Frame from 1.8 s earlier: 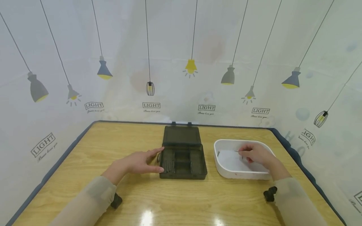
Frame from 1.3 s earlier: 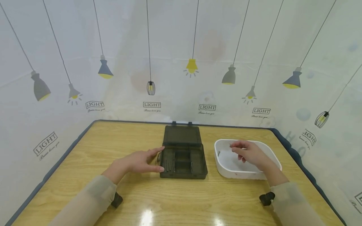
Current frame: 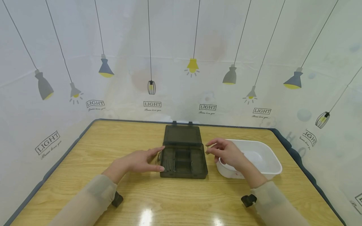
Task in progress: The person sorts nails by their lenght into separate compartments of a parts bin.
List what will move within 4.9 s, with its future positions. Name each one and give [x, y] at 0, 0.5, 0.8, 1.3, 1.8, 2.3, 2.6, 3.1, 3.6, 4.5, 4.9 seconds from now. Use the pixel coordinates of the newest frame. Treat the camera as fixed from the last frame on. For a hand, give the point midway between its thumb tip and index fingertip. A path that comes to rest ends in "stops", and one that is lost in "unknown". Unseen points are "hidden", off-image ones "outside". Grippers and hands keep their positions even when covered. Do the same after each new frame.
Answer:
short metal nail: [207, 150] [204, 154] [199, 158] [192, 164] stops
short metal nail: [243, 154] [243, 154] [243, 154] [243, 154] [243, 154] [243, 156] [242, 156] [240, 157] [239, 157] [234, 150] [228, 148]
right hand: [206, 147] [202, 151] [202, 151] [215, 144] [237, 148] [240, 153] [239, 154] [238, 155] [238, 157] [232, 148] [226, 146]

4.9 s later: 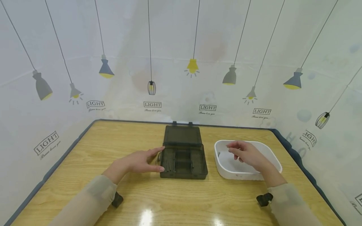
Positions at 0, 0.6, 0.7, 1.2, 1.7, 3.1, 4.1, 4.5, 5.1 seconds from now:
short metal nail: [228, 148] [216, 150] [215, 149] [208, 150] [204, 152] [197, 166] stops
right hand: [226, 146] [214, 146] [213, 147] [207, 148] [204, 150] [220, 153] [221, 154] [220, 154] [222, 157]

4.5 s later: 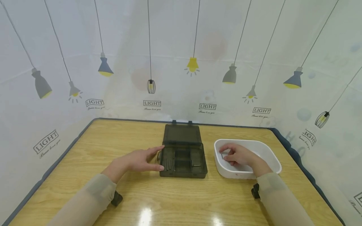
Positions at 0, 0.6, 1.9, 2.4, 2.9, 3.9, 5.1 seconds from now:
short metal nail: [222, 156] [222, 157] [224, 147] [215, 146] [206, 151] hidden hidden
white plastic tray: [247, 159] [247, 159] [247, 159] [247, 159] [251, 158] [254, 158] [257, 157]
right hand: [220, 153] [222, 156] [221, 146] [214, 146] [205, 149] [205, 151] [200, 138]

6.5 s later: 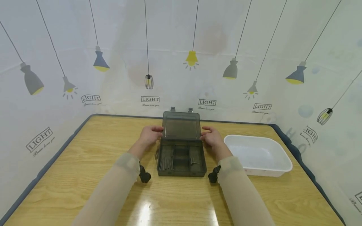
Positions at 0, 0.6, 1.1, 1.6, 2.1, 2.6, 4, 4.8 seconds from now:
left hand: [164, 131] [163, 126] [163, 121] [163, 127] [162, 140] [162, 152] [174, 160] [177, 165]
right hand: [201, 132] [200, 129] [201, 125] [202, 129] [204, 141] [204, 154] [193, 161] [189, 165]

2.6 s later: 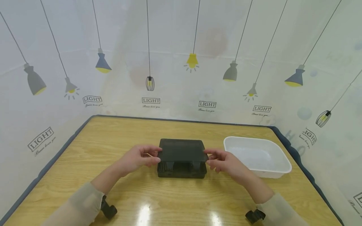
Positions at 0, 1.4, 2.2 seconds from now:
left hand: [163, 153] [175, 161] [177, 166]
right hand: [204, 155] [193, 162] [189, 166]

